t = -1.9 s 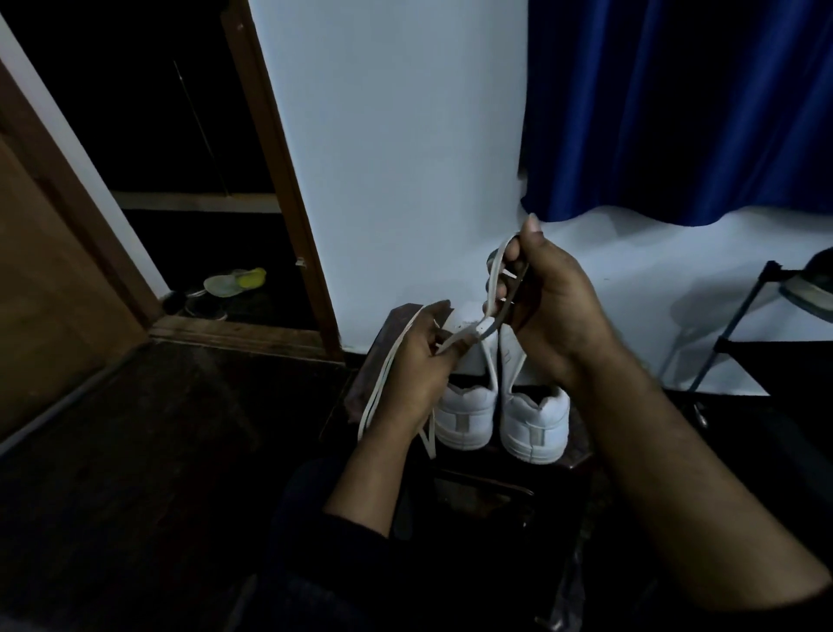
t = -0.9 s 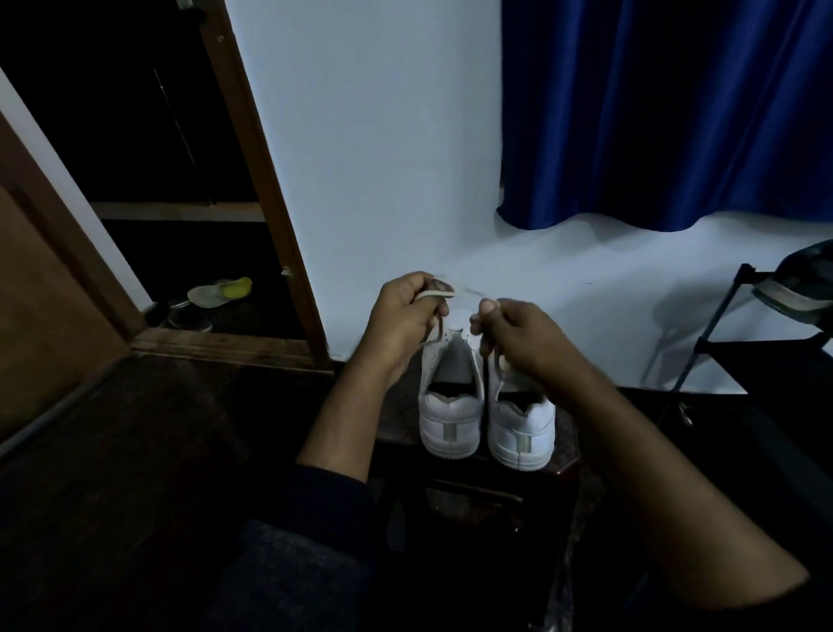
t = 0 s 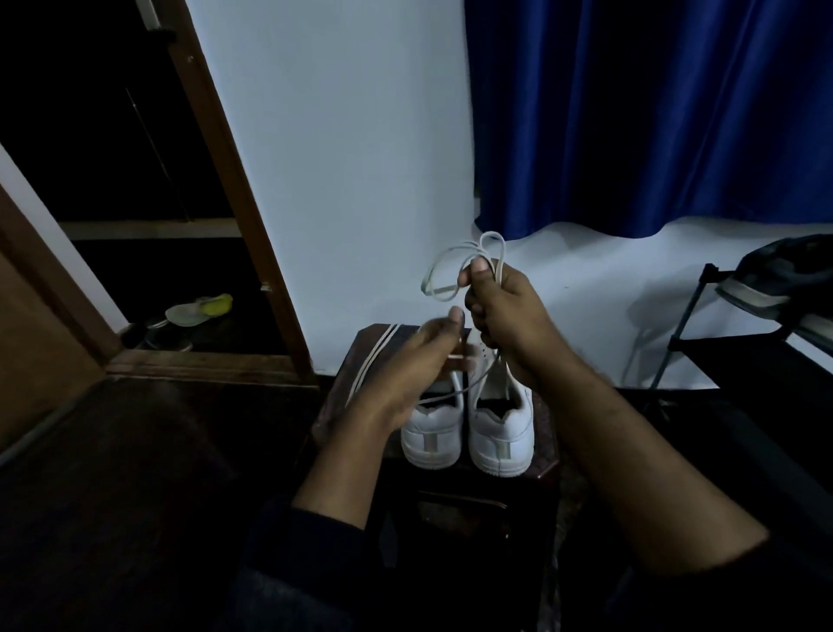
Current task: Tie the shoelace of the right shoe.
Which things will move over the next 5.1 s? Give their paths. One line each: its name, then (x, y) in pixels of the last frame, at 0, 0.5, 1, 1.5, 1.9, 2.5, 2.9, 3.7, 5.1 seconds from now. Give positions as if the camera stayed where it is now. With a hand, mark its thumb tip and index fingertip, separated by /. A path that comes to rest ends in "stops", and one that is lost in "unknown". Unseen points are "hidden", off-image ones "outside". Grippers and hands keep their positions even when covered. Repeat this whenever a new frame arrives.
white shoelace: (479, 258) (493, 307) (489, 332) (468, 335) (463, 329) (469, 336) (499, 339) (480, 332) (495, 332)
left hand: (464, 308)/(472, 326) (463, 321)/(474, 330) (490, 366)/(492, 370) (474, 361)/(476, 366) (461, 328)/(469, 326) (467, 363)/(477, 346) (471, 359)/(471, 349) (476, 357)/(474, 351) (486, 331)/(475, 358)
right hand: (480, 257)/(461, 283) (500, 289)/(510, 305) (493, 337)/(490, 336) (471, 345)/(469, 341) (459, 324)/(451, 324) (479, 335)/(474, 338) (519, 341)/(519, 340) (485, 342)/(488, 345) (505, 288)/(493, 298)

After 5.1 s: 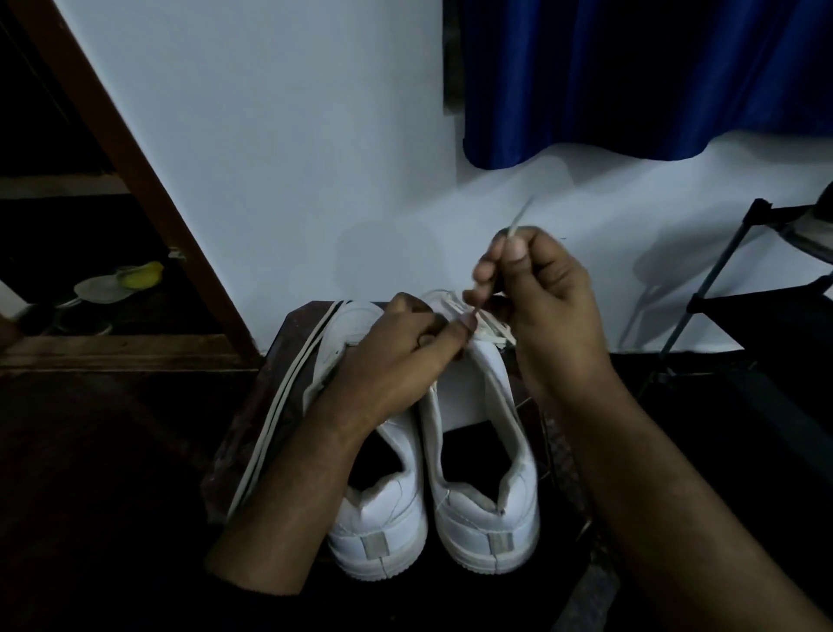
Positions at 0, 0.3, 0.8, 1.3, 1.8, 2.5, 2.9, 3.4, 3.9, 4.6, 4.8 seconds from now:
white shoelace: (489, 323) (441, 320) (430, 337) (430, 342) (425, 339) (436, 342) (403, 327) (450, 305) (454, 323) (420, 320) (450, 306)
left hand: (472, 319)/(456, 362) (424, 342)/(431, 332) (416, 354)/(425, 337) (415, 347)/(429, 335) (394, 322)/(406, 331) (415, 330)/(403, 351) (322, 267)/(348, 293) (408, 272)/(420, 307) (455, 313)/(442, 342) (372, 275)/(372, 293) (435, 301)/(434, 314)
right hand: (506, 246)/(485, 265) (446, 320)/(445, 320) (432, 337)/(428, 334) (438, 335)/(437, 328) (431, 337)/(455, 324) (453, 346)/(474, 347) (476, 305)/(508, 354) (487, 260)/(483, 293) (461, 285)/(460, 299) (483, 292)/(481, 305) (472, 288)/(470, 305)

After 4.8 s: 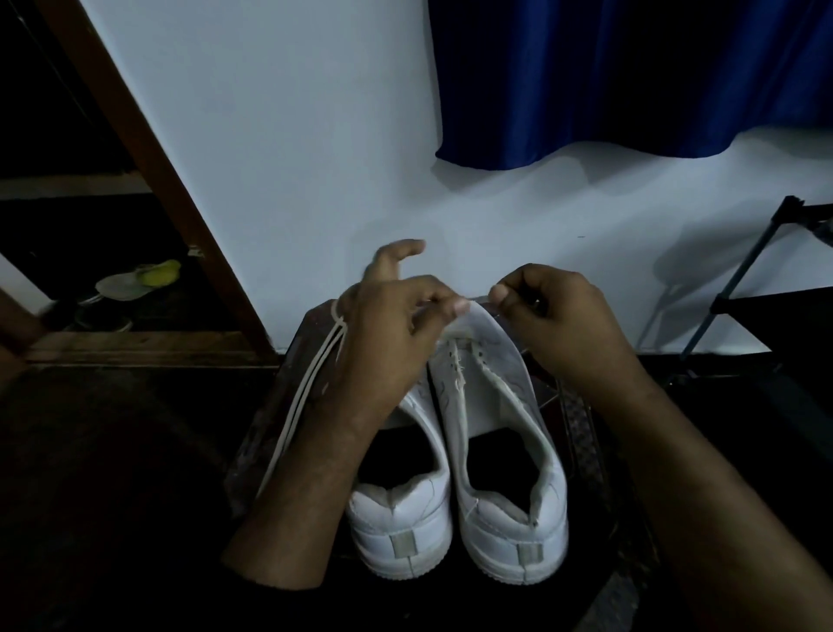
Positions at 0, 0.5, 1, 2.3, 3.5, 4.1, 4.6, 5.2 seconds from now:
white shoelace: (474, 305) (440, 316) (480, 299) (492, 302) (443, 286) (458, 295) (444, 298) (446, 311)
left hand: (459, 300)/(457, 313) (414, 281)/(413, 299) (487, 313)/(489, 320) (488, 309)/(484, 310) (399, 296)/(393, 301) (459, 286)/(436, 290) (436, 265)/(435, 280) (441, 265)/(446, 289)
right hand: (497, 287)/(494, 304) (505, 304)/(507, 319) (480, 285)/(474, 310) (474, 297)/(461, 313) (531, 252)/(489, 243) (451, 293)/(454, 287) (455, 296)/(449, 309) (455, 283)/(444, 298)

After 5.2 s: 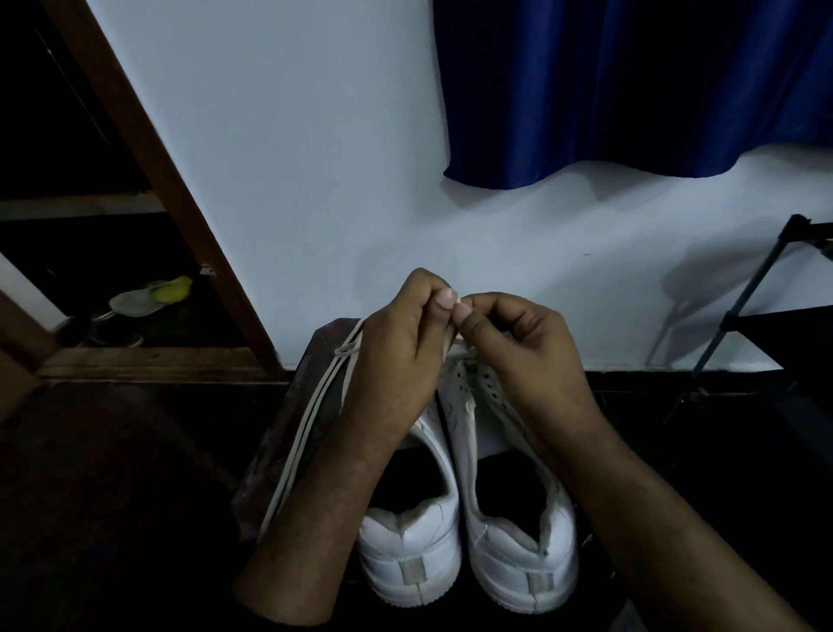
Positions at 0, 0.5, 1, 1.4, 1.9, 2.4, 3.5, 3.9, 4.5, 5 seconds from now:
white shoelace: (452, 334) (447, 341) (448, 319) (493, 302) (463, 327) (457, 284) (476, 292) (481, 337) (471, 305) (506, 301)
left hand: (447, 288)/(451, 312) (451, 292)/(459, 298) (433, 274)/(452, 283) (487, 317)/(488, 361) (450, 301)/(459, 334) (454, 331)/(473, 347) (461, 343)/(465, 355) (451, 350)/(455, 354) (481, 352)/(472, 354) (485, 365)/(478, 333)
right hand: (461, 306)/(450, 320) (461, 309)/(448, 328) (451, 315)/(439, 330) (508, 270)/(489, 278) (484, 324)/(469, 332) (474, 243)/(464, 274) (508, 241)/(488, 270) (495, 309)/(484, 313) (481, 270)/(480, 301) (544, 266)/(530, 282)

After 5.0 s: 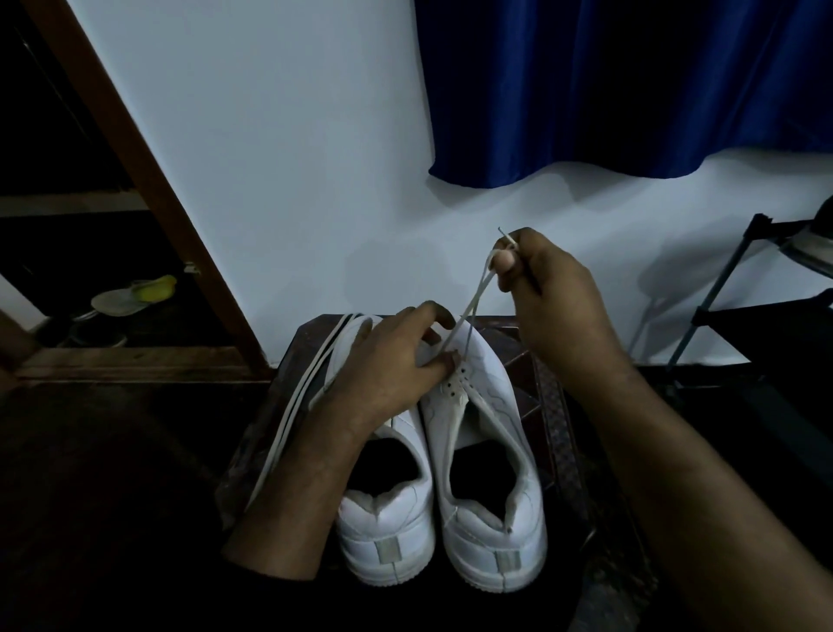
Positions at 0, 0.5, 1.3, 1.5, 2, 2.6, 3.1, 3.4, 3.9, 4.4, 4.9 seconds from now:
white shoelace: (479, 295) (420, 309) (477, 312) (463, 335) (466, 343) (459, 345) (457, 350) (427, 329) (429, 331) (463, 359) (461, 354)
left hand: (460, 356)/(454, 326) (447, 354)/(448, 341) (441, 293)/(442, 314) (439, 307)/(445, 312) (435, 313)/(440, 282) (441, 322)/(435, 274) (441, 309)/(449, 291) (355, 309)/(353, 313) (398, 307)/(401, 320) (430, 314)/(453, 308) (435, 325)/(446, 327)
right hand: (515, 261)/(501, 276) (429, 270)/(416, 283) (478, 263)/(486, 293) (448, 296)/(457, 281) (443, 278)/(444, 311) (440, 285)/(444, 317) (439, 287)/(438, 321) (465, 299)/(472, 335) (448, 301)/(454, 340) (441, 305)/(448, 328) (443, 313)/(447, 324)

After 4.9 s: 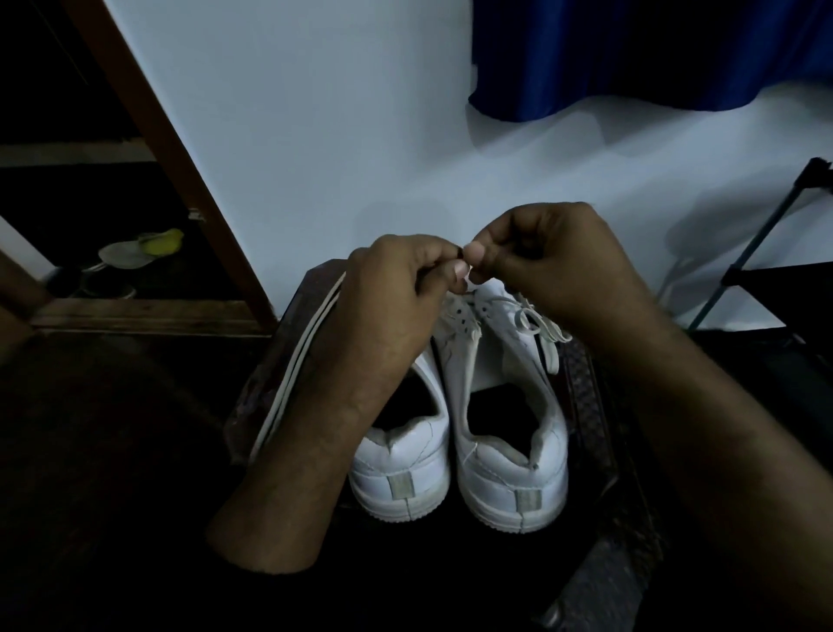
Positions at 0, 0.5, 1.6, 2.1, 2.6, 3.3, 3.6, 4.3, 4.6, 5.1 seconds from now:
white shoelace: (484, 289) (471, 306) (492, 299) (506, 291) (485, 307) (515, 291) (533, 324) (549, 327) (563, 355) (550, 306)
left hand: (458, 257)/(469, 261) (464, 274)/(461, 285) (485, 284)/(468, 305) (512, 315)/(491, 319) (475, 335)/(474, 299) (497, 322)/(490, 261) (494, 335)/(502, 279) (508, 347)/(498, 295) (511, 346)/(524, 334) (526, 338)/(524, 320)
right hand: (467, 242)/(471, 255) (480, 364)/(488, 334) (504, 290)/(494, 313) (533, 235)/(526, 250) (499, 304)/(498, 305) (527, 225)/(518, 249) (519, 293)/(540, 308) (500, 290)/(507, 328) (565, 239)/(526, 300) (542, 225)/(535, 251)

